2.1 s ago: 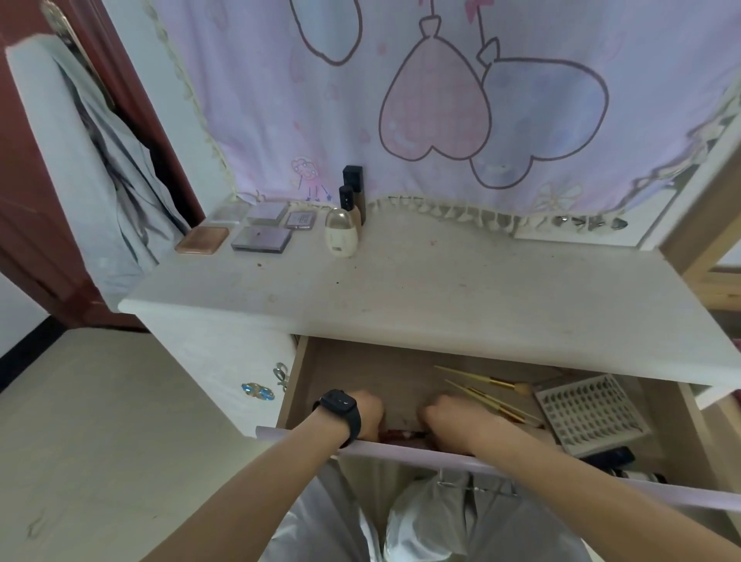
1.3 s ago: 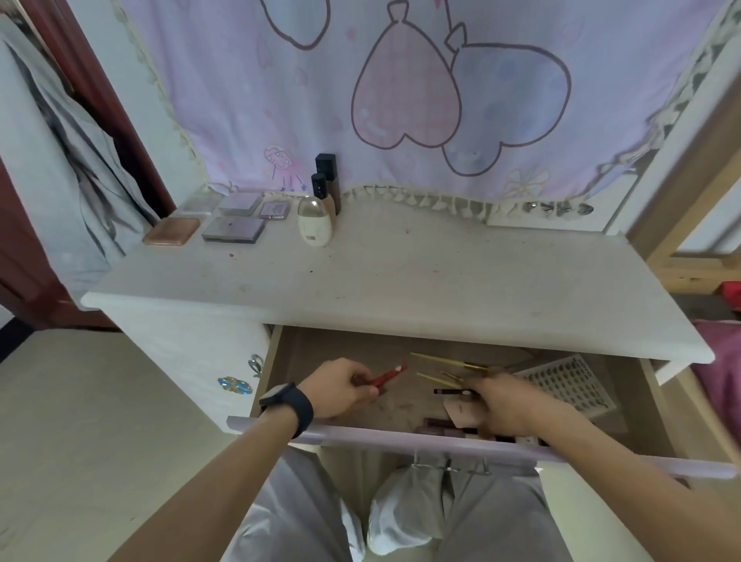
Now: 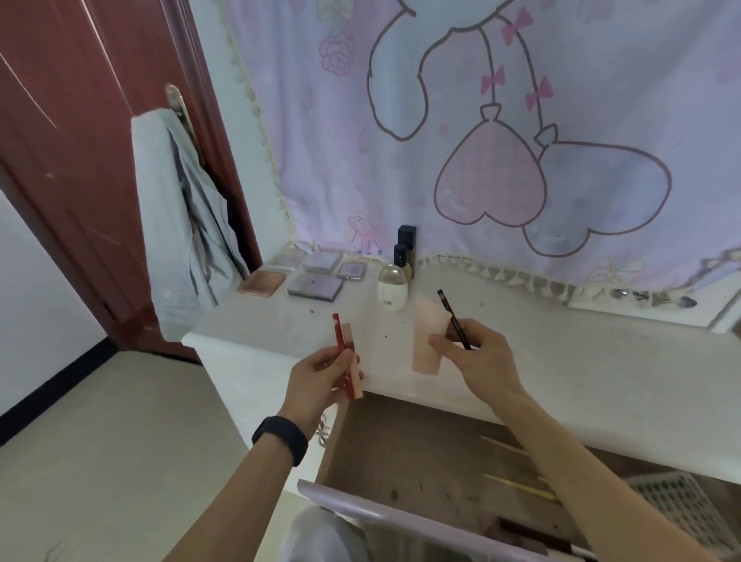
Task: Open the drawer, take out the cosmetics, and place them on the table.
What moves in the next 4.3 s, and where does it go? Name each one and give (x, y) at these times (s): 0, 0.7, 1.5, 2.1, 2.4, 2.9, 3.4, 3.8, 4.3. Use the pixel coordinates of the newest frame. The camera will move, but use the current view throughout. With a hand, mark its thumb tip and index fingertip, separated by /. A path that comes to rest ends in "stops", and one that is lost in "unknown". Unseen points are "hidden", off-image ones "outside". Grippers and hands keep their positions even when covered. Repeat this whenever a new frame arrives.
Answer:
red cosmetic pencil: (343, 355) (325, 335) (455, 325) (443, 302) (447, 305) (454, 297) stops
slim peach cosmetic stick: (352, 360) (333, 338) (467, 330) (466, 298) (466, 287) stops
black eyeliner pencil: (454, 319) (405, 292) (487, 327) (489, 284) (491, 281) (473, 293) stops
peach squeeze tube: (430, 336) (382, 303) stops
brown pencil with silver cap: (544, 538) (544, 538) (544, 538) (544, 538) (544, 538) (544, 538) (544, 538) (544, 538) (574, 547)
left hand: (348, 353)/(353, 350) (327, 328)/(332, 327) (468, 319)/(473, 319) (460, 294)/(449, 296) (459, 288)/(455, 295) (468, 279)/(464, 286) (532, 389)/(538, 385) (549, 543)/(546, 520) (542, 538)/(531, 524)
right hand: (432, 336)/(438, 333) (384, 302)/(393, 293) (469, 335)/(464, 336) (495, 290)/(490, 307) (498, 284)/(496, 288) (484, 299)/(474, 285) (576, 405)/(569, 398) (616, 552)/(589, 528) (592, 561)/(580, 550)

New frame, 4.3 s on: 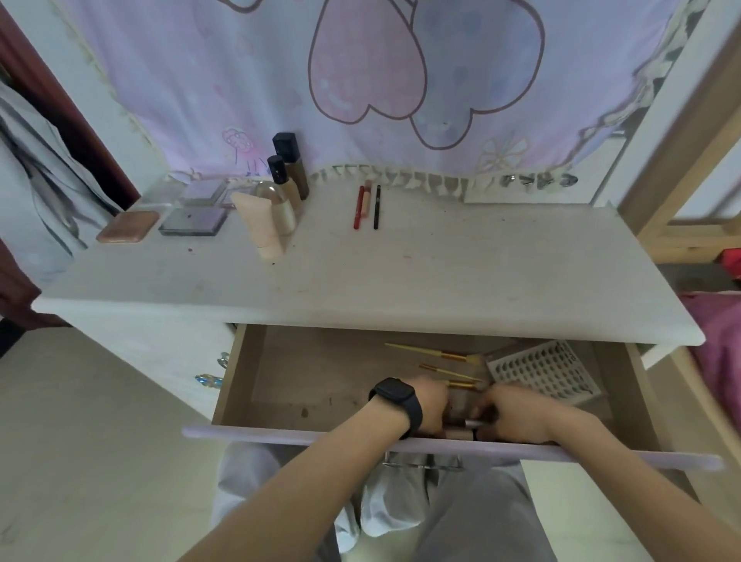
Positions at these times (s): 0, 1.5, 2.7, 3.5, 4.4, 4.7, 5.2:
beige concealer with black cap: (461, 433) (462, 378) (381, 230) (379, 216) (382, 210) stops
brown pencil with silver cap: (468, 423) (457, 360) (395, 201) stops
left hand: (439, 423)/(433, 412) (375, 355)/(373, 352) (358, 196)/(354, 193) (360, 213)/(360, 199) (363, 220)/(367, 202) (355, 237)/(362, 205) (430, 384)/(438, 374)
right hand: (479, 432)/(473, 424) (478, 371)/(465, 379) (403, 205)/(409, 220) (378, 221)/(383, 205) (383, 219)/(388, 217) (407, 236)/(408, 217) (515, 400)/(509, 391)

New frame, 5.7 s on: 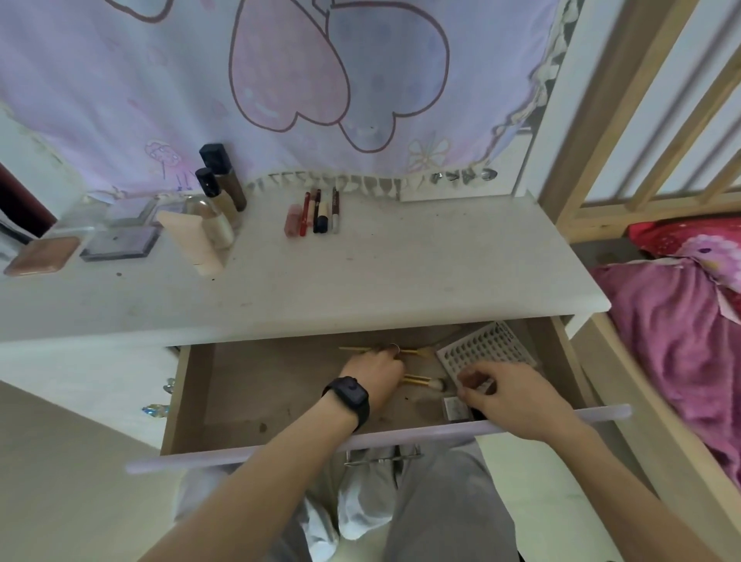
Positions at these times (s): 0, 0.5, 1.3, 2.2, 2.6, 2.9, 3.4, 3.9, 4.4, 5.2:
pair of yellow makeup brushes: (417, 379) (387, 391) (128, 330) (157, 279) (145, 282) (153, 282) (161, 280) stops
long yellow makeup brush: (388, 349) (388, 351) (293, 371) (167, 293) stops
false eyelash tray: (486, 352) (486, 352) (486, 352) (486, 352) (486, 352) (486, 352) (486, 352) (486, 352) (479, 361) (480, 368)
small clear square case: (456, 408) (456, 408) (456, 408) (456, 408) (456, 408) (456, 408) (456, 408) (456, 408) (456, 408) (425, 405)
left hand: (388, 367)/(389, 364) (361, 392)/(359, 388) (120, 330)/(129, 331) (146, 279)/(143, 284) (145, 278)/(137, 282) (147, 280)/(148, 283) (146, 277)/(158, 278) (181, 317)/(183, 297) (422, 411)/(421, 397) (427, 407)/(424, 387)
right hand: (457, 389)/(457, 381) (426, 366)/(415, 355) (300, 385)/(297, 386) (148, 292)/(156, 277) (165, 307)/(162, 297) (173, 307)/(172, 300) (168, 306)/(168, 303) (266, 371)/(257, 357) (503, 386)/(511, 375) (482, 384)/(503, 373)

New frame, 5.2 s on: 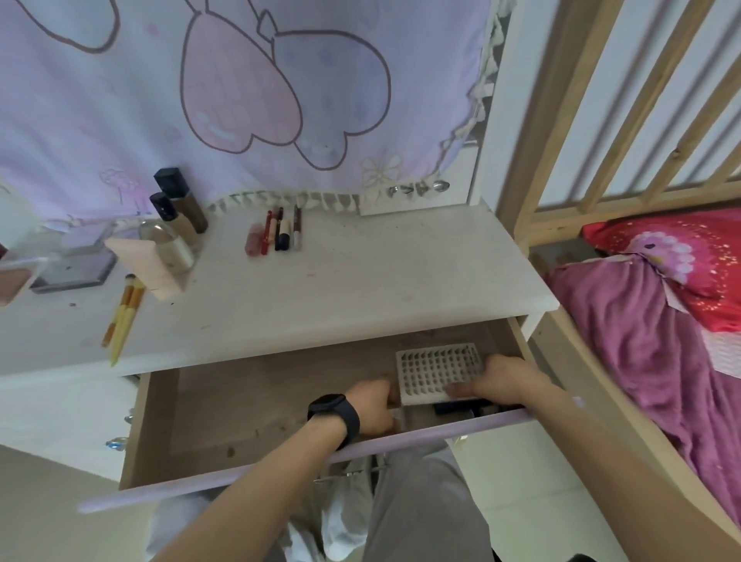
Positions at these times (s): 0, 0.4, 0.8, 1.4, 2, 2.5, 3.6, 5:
false eyelash tray: (440, 373) (448, 375) (430, 393) (432, 245) (422, 233) stops
small clear square case: (396, 414) (345, 396) (323, 306) (307, 290) (305, 288) (86, 334) outside hidden
left hand: (395, 416)/(393, 396) (352, 397)/(357, 382) (326, 303)/(327, 287) (312, 288)/(309, 273) (314, 287)/(308, 272) (115, 335)/(103, 309) outside (412, 410)/(411, 391)
right hand: (446, 388)/(468, 376) (458, 377)/(464, 376) (452, 363)/(447, 383) (454, 234)/(452, 255) (448, 223)/(473, 234) (261, 335)/(265, 321) (163, 339)/(187, 313) (441, 379)/(435, 348)

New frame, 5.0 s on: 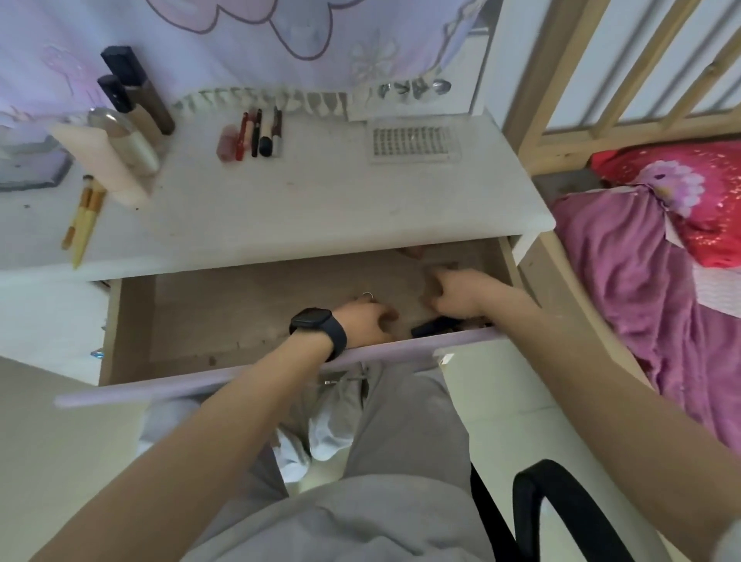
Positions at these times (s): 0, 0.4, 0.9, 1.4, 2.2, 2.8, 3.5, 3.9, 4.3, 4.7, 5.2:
pink blush compact: (411, 251) (399, 278) (394, 301) (340, 276) (204, 252) (94, 196) outside outside outside stops
dark navy rectangular tube: (435, 328) (435, 328) (435, 328) (435, 328) (320, 223) (285, 134) stops
left hand: (394, 329)/(394, 313) (373, 325)/(371, 310) (365, 323)/(367, 306) (329, 284)/(324, 279) (189, 258)/(195, 252) (58, 192)/(76, 190) outside outside outside outside (306, 272)/(304, 217)
right hand: (425, 301)/(422, 272) (411, 316)/(416, 303) (401, 314)/(402, 281) (353, 301)/(362, 287) (315, 213)/(317, 211) (286, 116)/(294, 124) (183, 220)/(184, 200) (177, 228)/(186, 220) (176, 229)/(185, 219) (172, 220)/(171, 214) (446, 319)/(431, 312)

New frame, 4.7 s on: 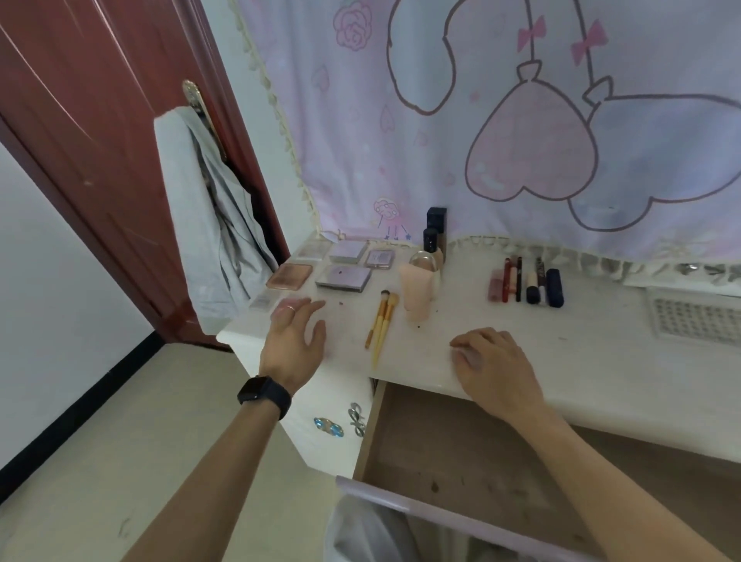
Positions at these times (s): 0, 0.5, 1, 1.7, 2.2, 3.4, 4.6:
wooden drawer with lilac front: (533, 475) (533, 475) (533, 475) (533, 475) (533, 475) (533, 475) (640, 507)
small black and white bottle: outside outside outside (603, 302) (583, 299) (589, 299) (589, 299)
left hand: (318, 323)/(320, 303) (592, 450)/(604, 392) (601, 462)/(612, 392) (562, 416)/(544, 354) (557, 419)/(540, 358) (553, 418)/(539, 358) (567, 456)/(536, 362)
right hand: (459, 351)/(454, 343) outside outside (589, 282)/(589, 280) (573, 281)/(582, 285) (609, 398)/(605, 383) (612, 479)/(641, 423)

